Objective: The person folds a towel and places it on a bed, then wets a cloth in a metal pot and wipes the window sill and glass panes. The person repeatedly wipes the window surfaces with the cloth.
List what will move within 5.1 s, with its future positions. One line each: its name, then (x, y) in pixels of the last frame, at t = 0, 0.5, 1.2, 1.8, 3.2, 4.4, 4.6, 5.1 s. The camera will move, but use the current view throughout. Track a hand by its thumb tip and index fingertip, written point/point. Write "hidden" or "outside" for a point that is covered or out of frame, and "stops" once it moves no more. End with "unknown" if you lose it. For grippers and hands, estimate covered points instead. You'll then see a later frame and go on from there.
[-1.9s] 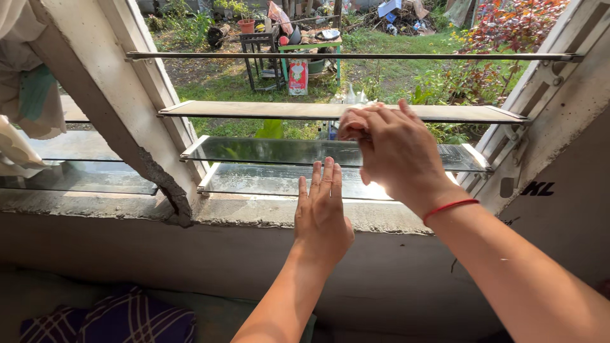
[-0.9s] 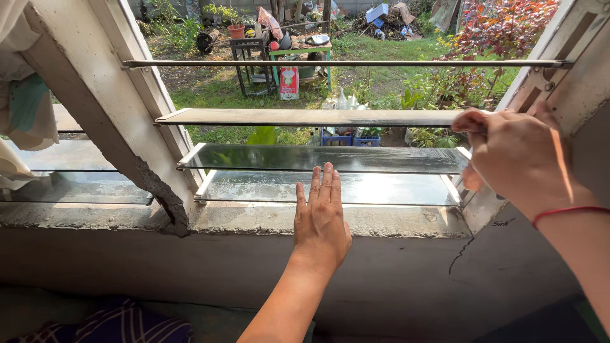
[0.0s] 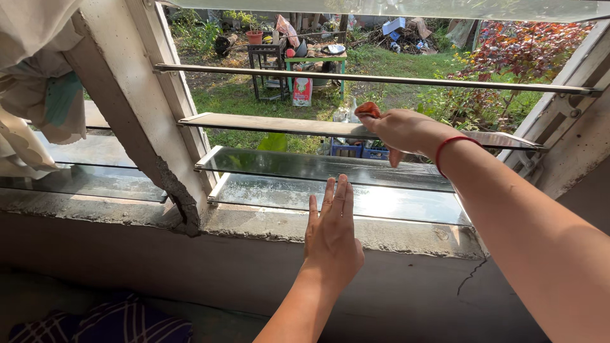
orange cleaning cloth: (372, 116) (491, 138) (394, 126) (465, 125) (328, 124) (325, 132) (397, 139) (295, 130)
left hand: (349, 235)/(345, 182) (347, 237)/(344, 181) (380, 222)/(379, 174) (423, 193)/(429, 141) (382, 223)/(384, 175) (353, 231)/(346, 179) (350, 229)/(349, 170) (350, 238)/(351, 194)
right hand: (366, 116)/(384, 150) (478, 119)/(494, 155) (389, 130)/(387, 153) (469, 135)/(484, 156) (335, 134)/(350, 161) (331, 143)/(325, 139) (394, 138)/(386, 137) (300, 134)/(306, 144)

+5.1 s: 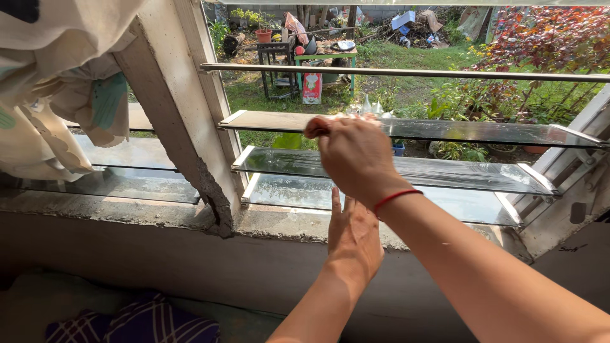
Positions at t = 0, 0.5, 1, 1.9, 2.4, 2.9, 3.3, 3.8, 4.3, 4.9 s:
orange cleaning cloth: (319, 128) (306, 117) (381, 142) (429, 121) (311, 121) (411, 119) (280, 120) (244, 116) (228, 119) (240, 123)
left hand: (371, 238)/(372, 194) (350, 207)/(350, 189) (349, 131)/(351, 122) (354, 228)/(349, 171) (349, 227)/(351, 170) (347, 233)/(355, 173) (358, 239)/(355, 173) (356, 234)/(357, 179) (299, 222)/(288, 166) (303, 228)/(297, 171)
right hand: (325, 132)/(329, 142) (336, 94)/(321, 100) (417, 117)/(400, 114) (410, 127)/(404, 125) (316, 122)/(306, 122) (391, 122)/(391, 121) (275, 113)/(278, 123) (250, 122)/(255, 127) (230, 128)/(234, 132) (243, 143)/(239, 136)

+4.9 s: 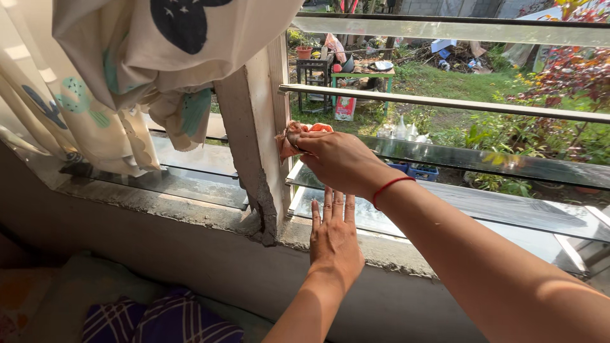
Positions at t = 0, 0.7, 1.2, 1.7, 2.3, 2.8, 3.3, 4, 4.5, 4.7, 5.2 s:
orange cleaning cloth: (298, 135) (431, 146) (333, 140) (480, 155) (292, 127) (299, 121) (286, 130) (366, 133) (496, 150) (536, 153) (578, 157)
left hand: (347, 244)/(346, 186) (341, 246)/(342, 186) (344, 232)/(341, 180) (337, 245)/(340, 181) (341, 249)/(341, 186) (333, 243)/(343, 185) (334, 252)/(340, 185) (335, 241)/(344, 183) (336, 238)/(346, 177) stops
right hand: (301, 155)/(294, 148) (420, 161)/(413, 155) (343, 162)/(336, 127) (493, 158)/(493, 155) (290, 140)/(286, 141) (296, 123)/(313, 137) (288, 132)/(290, 136) (363, 127)/(362, 129) (498, 140)/(492, 143) (539, 138)/(539, 145) (584, 143)/(596, 167)

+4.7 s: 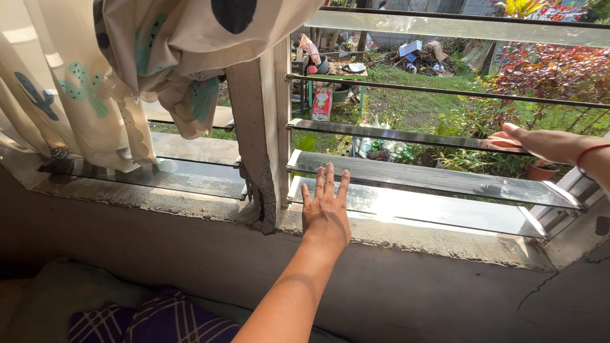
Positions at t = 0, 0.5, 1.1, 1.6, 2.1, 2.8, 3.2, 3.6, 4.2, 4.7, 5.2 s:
orange cleaning cloth: (504, 142) (539, 145) (574, 143) (578, 137) (588, 138) outside outside (564, 138) (584, 148) (560, 148) (530, 153)
left hand: (336, 226)/(344, 169) (336, 223)/(345, 167) (405, 162)/(411, 119) (390, 175)/(391, 131) (386, 177)/(394, 132) (387, 183)/(395, 132) (403, 177)/(408, 128) (429, 204)/(435, 159) (426, 210)/(424, 199) (432, 208)/(428, 193) (420, 237)/(419, 196)
right hand: (507, 129)/(507, 135) (543, 132)/(554, 153) (581, 156)/(599, 161) (596, 159)/(595, 154) (596, 163)/(598, 147) outside (588, 146)/outside (543, 136)/(558, 159) (544, 144)/(579, 186) (536, 146)/(548, 148) (528, 141)/(521, 152)

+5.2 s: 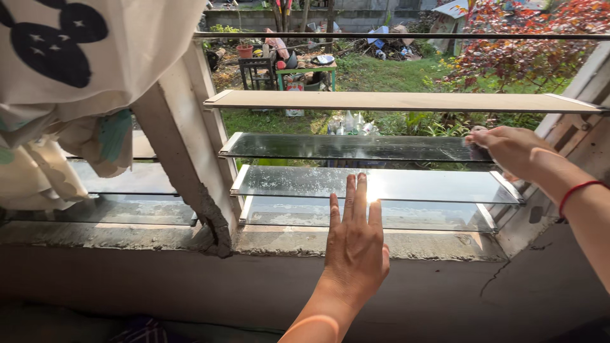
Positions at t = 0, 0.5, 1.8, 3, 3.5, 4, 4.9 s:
orange cleaning cloth: (478, 143) (259, 154) (503, 73) (377, 91) (536, 84) (488, 78) (498, 84)
left hand: (377, 241)/(372, 200) (325, 260)/(312, 221) (361, 213)/(356, 152) (357, 218)/(353, 154) (354, 217)/(352, 152) (356, 220)/(351, 154) (355, 222)/(349, 157)
right hand: (474, 131)/(471, 142) (263, 173)/(257, 158) (486, 88)/(514, 81) (380, 104)/(383, 108) (554, 102)/(551, 101) (492, 81)/(499, 85) (509, 89)/(513, 88)

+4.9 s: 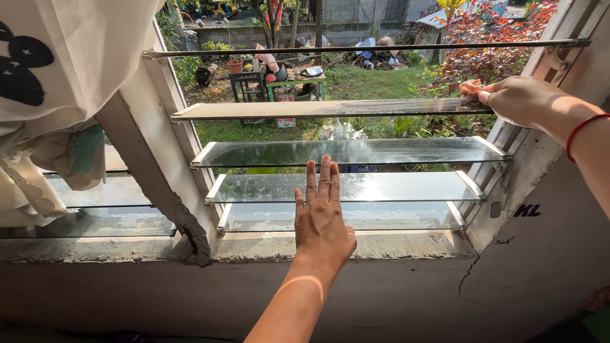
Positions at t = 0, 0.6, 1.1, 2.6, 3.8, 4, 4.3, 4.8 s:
orange cleaning cloth: (472, 91) (275, 103) (443, 100) (238, 118) (203, 118) (236, 114) (279, 115) (196, 123)
left hand: (339, 226)/(331, 163) (340, 228)/(335, 164) (337, 227)/(337, 166) (256, 221)/(240, 158) (265, 225)/(240, 162) stops
right hand: (481, 95)/(486, 94) (281, 109)/(282, 117) (444, 98)/(453, 115) (246, 120)/(250, 129) (201, 112)/(228, 125) (227, 103)/(244, 110) (274, 99)/(304, 123) (196, 130)/(196, 132)

